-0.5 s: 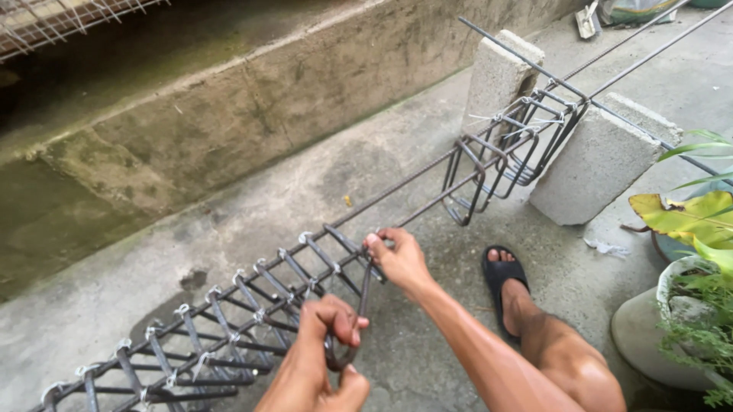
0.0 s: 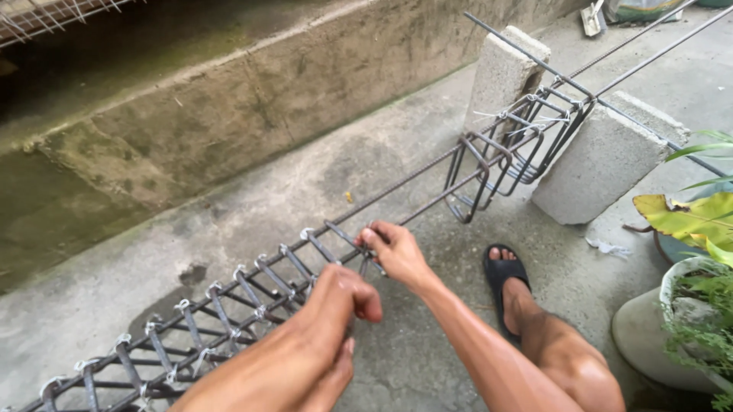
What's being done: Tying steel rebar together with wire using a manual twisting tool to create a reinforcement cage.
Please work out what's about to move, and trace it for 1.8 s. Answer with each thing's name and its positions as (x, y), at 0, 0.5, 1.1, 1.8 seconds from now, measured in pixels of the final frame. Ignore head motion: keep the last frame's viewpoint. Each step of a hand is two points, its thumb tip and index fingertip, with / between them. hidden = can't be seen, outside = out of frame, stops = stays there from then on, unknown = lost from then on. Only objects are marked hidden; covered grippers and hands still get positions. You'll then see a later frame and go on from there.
bent steel wire-twisting hook: (362, 272) (384, 322) (350, 299) hidden
left hand: (332, 351)/(365, 317) (393, 372)/(390, 382) (318, 336)/(317, 313) (356, 328)/(387, 302)
right hand: (367, 236)/(360, 241) (369, 235)/(361, 240) (371, 242)/(361, 241) (372, 261)/(365, 211)

